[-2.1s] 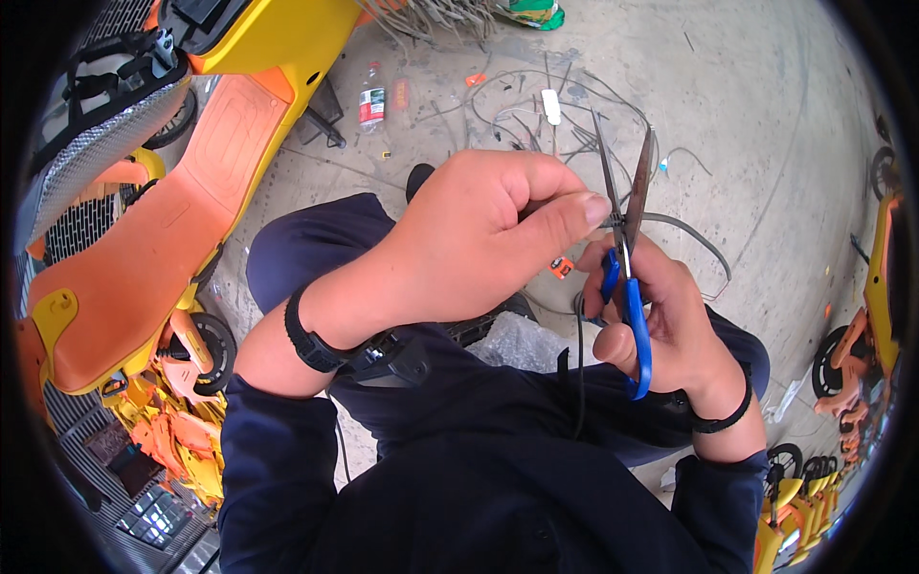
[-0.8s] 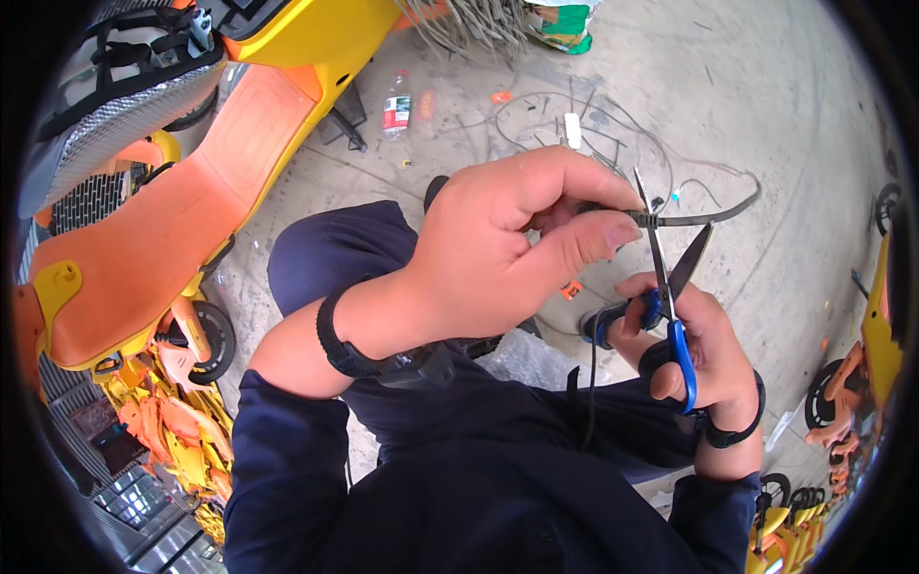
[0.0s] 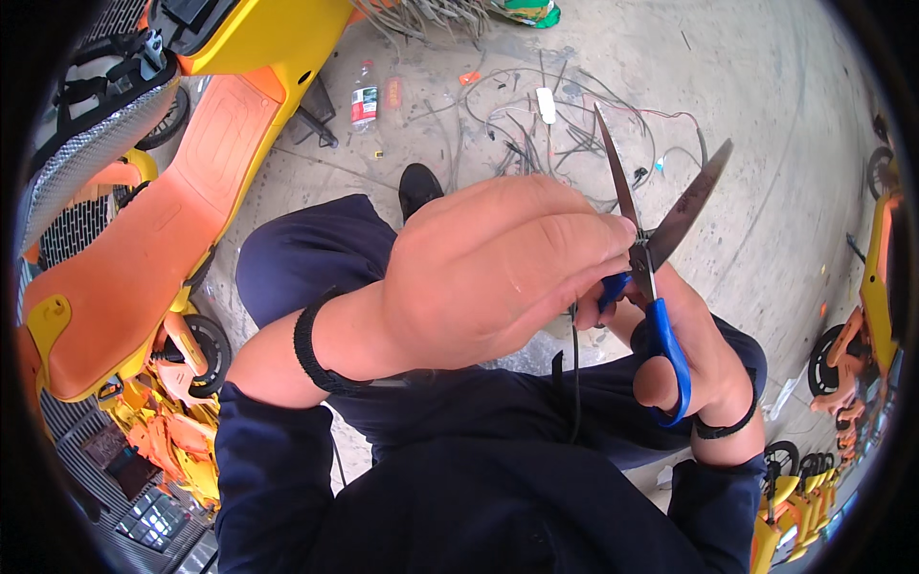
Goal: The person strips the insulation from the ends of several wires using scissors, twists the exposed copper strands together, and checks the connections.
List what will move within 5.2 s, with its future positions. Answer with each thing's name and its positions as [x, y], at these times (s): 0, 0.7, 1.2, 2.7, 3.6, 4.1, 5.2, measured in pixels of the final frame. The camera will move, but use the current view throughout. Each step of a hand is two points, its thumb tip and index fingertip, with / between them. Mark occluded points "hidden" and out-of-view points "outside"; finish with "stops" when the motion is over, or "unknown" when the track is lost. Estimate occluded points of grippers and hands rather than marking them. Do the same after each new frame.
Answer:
blue-handled scissors: [643, 270] [628, 268] [630, 265] [626, 265] [630, 267] [618, 261] [573, 190]
gray cable with red and black inner wires: [640, 235] [625, 234] [627, 224] [622, 211] [651, 213] [622, 216] [444, 29]
left hand: [593, 263]/[630, 228] [586, 245]/[610, 219] [586, 234]/[605, 205] [590, 223]/[593, 200] [591, 229]/[594, 209] [591, 202]/[594, 203] [277, 93]/[331, 67]
right hand: [634, 398]/[587, 256] [595, 363]/[589, 284] [602, 364]/[584, 269] [574, 366]/[596, 289] [578, 369]/[597, 288] [587, 361]/[586, 251] [553, 215]/[573, 221]

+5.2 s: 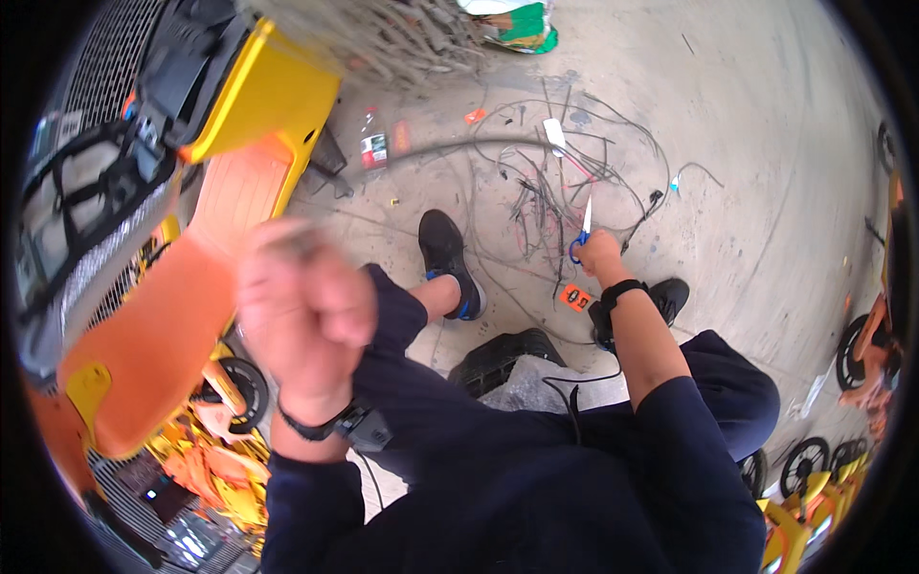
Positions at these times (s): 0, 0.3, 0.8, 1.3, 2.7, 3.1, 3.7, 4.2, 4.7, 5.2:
blue-handled scissors: [584, 232] [571, 250] stops
gray cable with red and black inner wires: [416, 154] [434, 164] [572, 350] [620, 419] [634, 431] [625, 419] [619, 417] [621, 403] [608, 402] [600, 437]
left hand: [271, 261]/[314, 220] [328, 229]/[353, 207] [496, 356]/[530, 329] [570, 427]/[601, 414] [586, 437]/[581, 412] [571, 409]/[590, 408] [583, 417]/[593, 393] [586, 421]/[576, 384] [580, 410]/[595, 388] [569, 455]/[574, 427]
right hand: [570, 247]/[590, 251] [606, 205]/[613, 204] [588, 347]/[595, 329] [656, 397]/[638, 431] [652, 433]/[642, 429] [660, 399]/[633, 439] [629, 429]/[624, 416] [628, 405]/[641, 395] [619, 409]/[625, 397] [613, 442]/[624, 429]

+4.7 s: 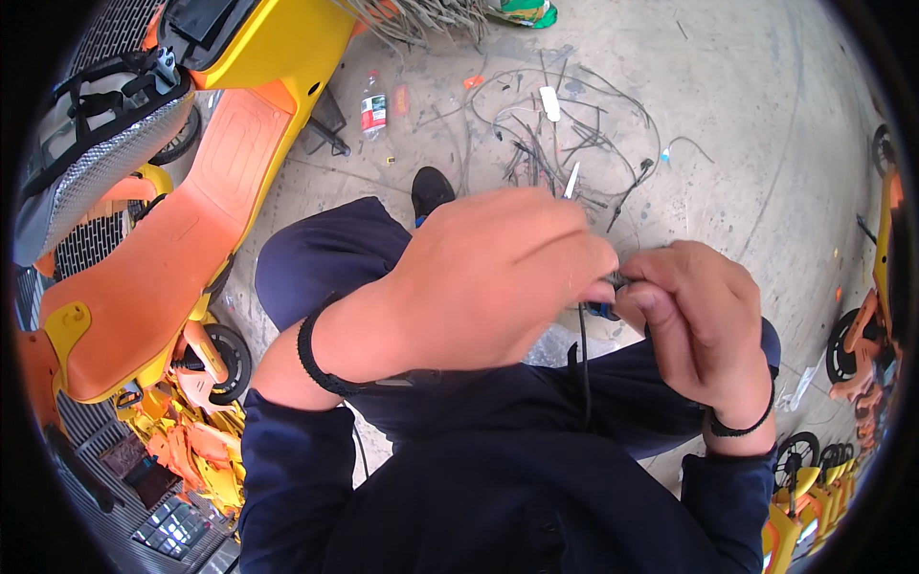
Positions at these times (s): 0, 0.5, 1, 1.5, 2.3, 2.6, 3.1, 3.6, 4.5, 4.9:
gray cable with red and black inner wires: [619, 280] [615, 319] [610, 298] [610, 299] [601, 326] [604, 328] [583, 318] [571, 279] [563, 338] [512, 408]
left hand: [589, 294]/[605, 254] [581, 342]/[586, 303] [579, 301]/[579, 293] [579, 307]/[580, 300] [572, 337]/[557, 333] [559, 341]/[545, 333] [512, 324]/[501, 316] [503, 283]/[489, 293] [543, 349]/[537, 370] [466, 417]/[468, 430]
right hand: [630, 294]/[637, 272] [627, 333]/[640, 307] [616, 306]/[621, 313] [626, 308]/[624, 294] [612, 334]/[622, 316] [618, 346]/[631, 317] [632, 342]/[647, 312] [634, 294]/[634, 277] [585, 353]/[587, 345] [559, 418]/[570, 402]

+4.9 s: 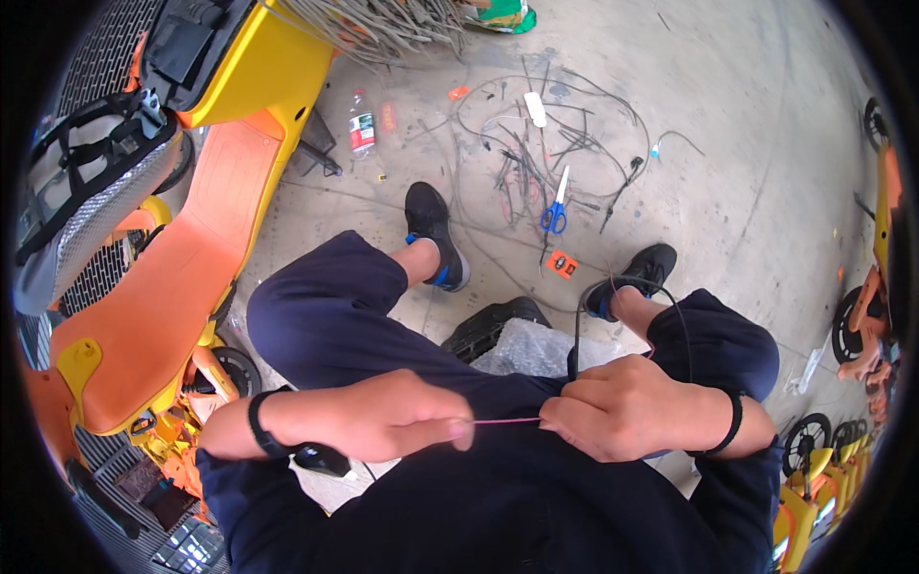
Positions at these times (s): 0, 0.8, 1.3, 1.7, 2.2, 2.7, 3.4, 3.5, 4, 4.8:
gray cable with red and black inner wires: [507, 420] [452, 397] [559, 307] [508, 433] [442, 452] [557, 312] [456, 454] [444, 453] [526, 305] [423, 408]
left hand: [463, 431]/[467, 442] [310, 448]/[327, 461] [536, 301]/[531, 301] [465, 449]/[456, 451] [314, 460]/[312, 463] [580, 267]/[579, 269] [341, 461]/[332, 462] [308, 458]/[302, 461] [456, 225]/[500, 202] [267, 389]/[261, 404]
right hand: [553, 427]/[563, 413] [618, 336]/[620, 334] [565, 337]/[565, 328] [549, 433]/[554, 425] [567, 445]/[578, 431] [568, 334]/[567, 340] [566, 448]/[573, 437] [573, 447]/[579, 437] [557, 344]/[561, 349] [661, 373]/[665, 372]

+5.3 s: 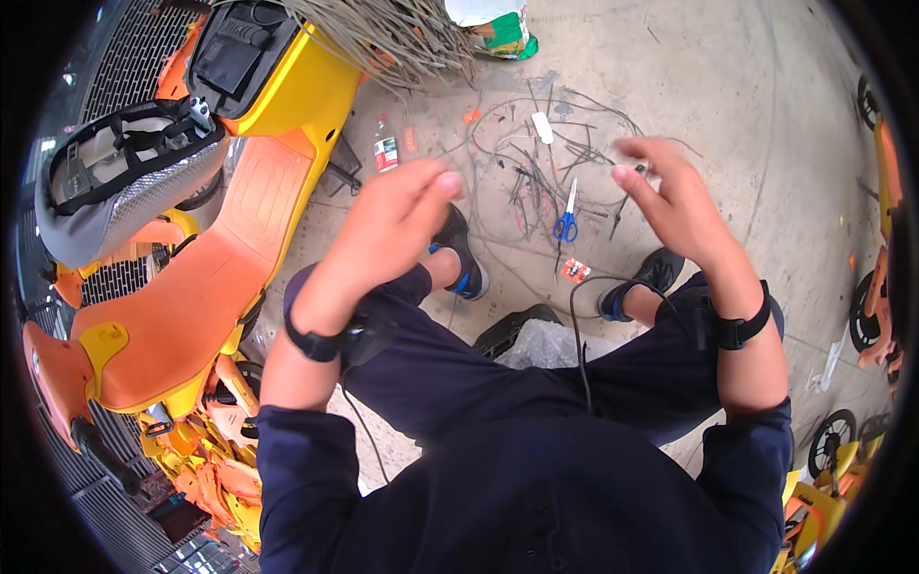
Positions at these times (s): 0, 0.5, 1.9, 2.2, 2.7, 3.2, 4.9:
gray cable with red and black inner wires: [485, 155] [569, 180] [652, 175] [654, 193] [689, 101] [603, 168] [615, 223]
left hand: [452, 182]/[451, 200] [541, 188]/[545, 193] [410, 243]/[416, 232] [412, 247]/[414, 245] [507, 207]/[510, 161] [586, 133]/[594, 143] [599, 243]/[595, 228]
right hand: [627, 162]/[626, 148] [607, 147]/[573, 171] [841, 128]/[825, 107] [857, 155]/[843, 130] [698, 144]/[660, 134] [600, 208]/[578, 191] [626, 232]/[632, 209]

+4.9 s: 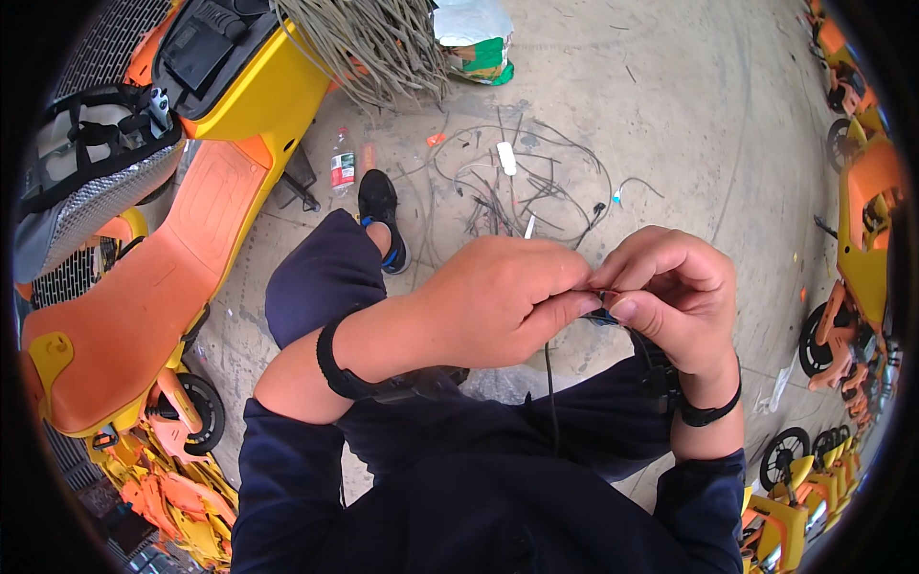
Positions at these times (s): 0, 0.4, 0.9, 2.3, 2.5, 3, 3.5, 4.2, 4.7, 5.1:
blue-handled scissors: [530, 228] [530, 228] [530, 228] [530, 228] [530, 228] [528, 252] [527, 256] [667, 138] [624, 263] [590, 265]
gray cable with red and black inner wires: [600, 293] [600, 294] [599, 284] [534, 233] [490, 190] [474, 196] [484, 187] [549, 184] [573, 212] [569, 207]
left hand: [580, 309]/[577, 293] [578, 312]/[582, 297] [582, 308]/[582, 297] [519, 246]/[519, 241] [476, 223]/[480, 219] [469, 216]/[477, 207] [477, 200]/[489, 198] [523, 198]/[534, 200] [548, 229]/[550, 219] [547, 224]/[548, 218]
right hand: [613, 305]/[623, 284] [606, 308]/[620, 281] [611, 288]/[614, 261] [579, 177]/[573, 196] [540, 243]/[545, 247] [514, 265]/[533, 260] [523, 263]/[530, 259] [646, 177]/[637, 135] [598, 344]/[596, 245] [562, 339]/[587, 254]

